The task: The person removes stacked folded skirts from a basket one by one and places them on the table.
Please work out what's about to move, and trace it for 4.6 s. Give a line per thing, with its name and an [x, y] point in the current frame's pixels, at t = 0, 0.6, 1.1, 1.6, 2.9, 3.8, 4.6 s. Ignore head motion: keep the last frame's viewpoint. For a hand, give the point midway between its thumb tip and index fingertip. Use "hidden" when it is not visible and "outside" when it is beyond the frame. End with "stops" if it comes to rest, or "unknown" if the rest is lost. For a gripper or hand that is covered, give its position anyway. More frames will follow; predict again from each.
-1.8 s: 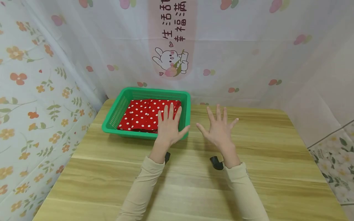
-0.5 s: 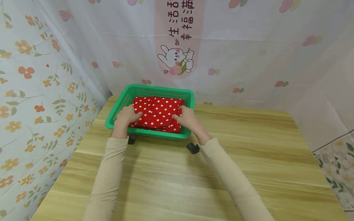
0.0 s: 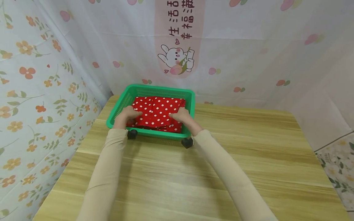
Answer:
red skirt with white polka dots: [157, 114] [159, 113] [159, 113] [157, 110] [159, 113] [158, 113] [161, 104]
left hand: [140, 114] [142, 112] [143, 110] [141, 101] [140, 114] [138, 115] [140, 102]
right hand: [174, 115] [177, 111] [175, 111] [174, 105] [172, 114] [176, 112] [179, 99]

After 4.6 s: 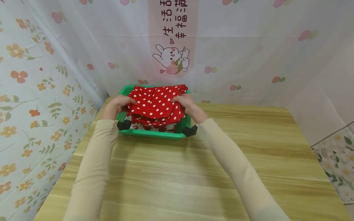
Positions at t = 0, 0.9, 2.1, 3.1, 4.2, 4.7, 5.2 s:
red skirt with white polka dots: [157, 104] [170, 98] [197, 98] [219, 101] [232, 113] [233, 119] [232, 124]
left hand: [136, 102] [148, 95] [171, 95] [192, 97] [207, 109] [210, 116] [212, 122]
right hand: [175, 99] [192, 92] [219, 91] [242, 96] [256, 109] [256, 115] [254, 121]

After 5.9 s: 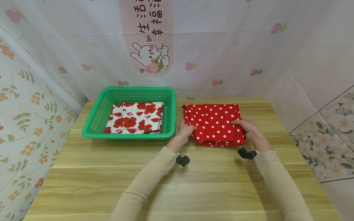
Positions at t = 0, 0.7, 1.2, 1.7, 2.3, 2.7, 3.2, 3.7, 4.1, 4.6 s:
left hand: [195, 123] [190, 126] [192, 125] [198, 122] [205, 117] [194, 111] [174, 107] [155, 108] [143, 110] [126, 112]
right hand: [234, 120] [235, 124] [237, 125] [236, 118] [223, 111] [214, 108] [199, 106] [185, 107] [175, 108] [160, 111]

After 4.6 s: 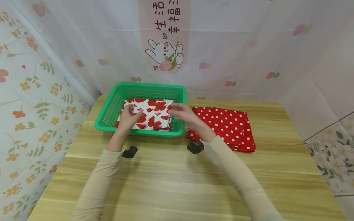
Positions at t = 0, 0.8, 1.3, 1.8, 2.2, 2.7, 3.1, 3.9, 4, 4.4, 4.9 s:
left hand: [138, 108] [122, 113] [123, 111] [124, 110] [127, 112] [127, 114] [127, 114] [131, 115] [131, 115] [128, 115] [130, 111]
right hand: [172, 109] [167, 108] [166, 108] [167, 109] [166, 112] [162, 114] [162, 108] [163, 109] [163, 109] [164, 110] [165, 105]

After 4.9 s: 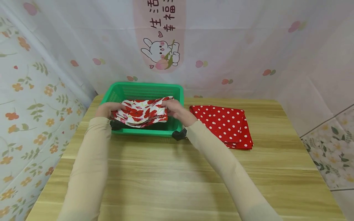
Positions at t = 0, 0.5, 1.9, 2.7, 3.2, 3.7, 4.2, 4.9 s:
white skirt with red flowers: [142, 112] [139, 108] [135, 117] [128, 130] [120, 143] [115, 158] [115, 167] [120, 171]
left hand: [127, 111] [123, 104] [115, 112] [105, 124] [96, 136] [91, 151] [91, 161] [101, 168]
right hand: [162, 105] [164, 101] [162, 112] [158, 129] [153, 144] [149, 160] [149, 169] [150, 175]

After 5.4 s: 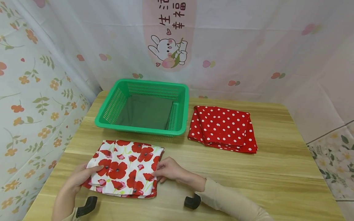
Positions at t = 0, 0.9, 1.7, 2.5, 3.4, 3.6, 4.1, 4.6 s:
left hand: [102, 167] [99, 172] [107, 136] [115, 106] [123, 99] [121, 99] [123, 101] [127, 102]
right hand: [155, 177] [158, 179] [155, 156] [157, 123] [161, 104] [162, 101] [166, 102] [168, 104]

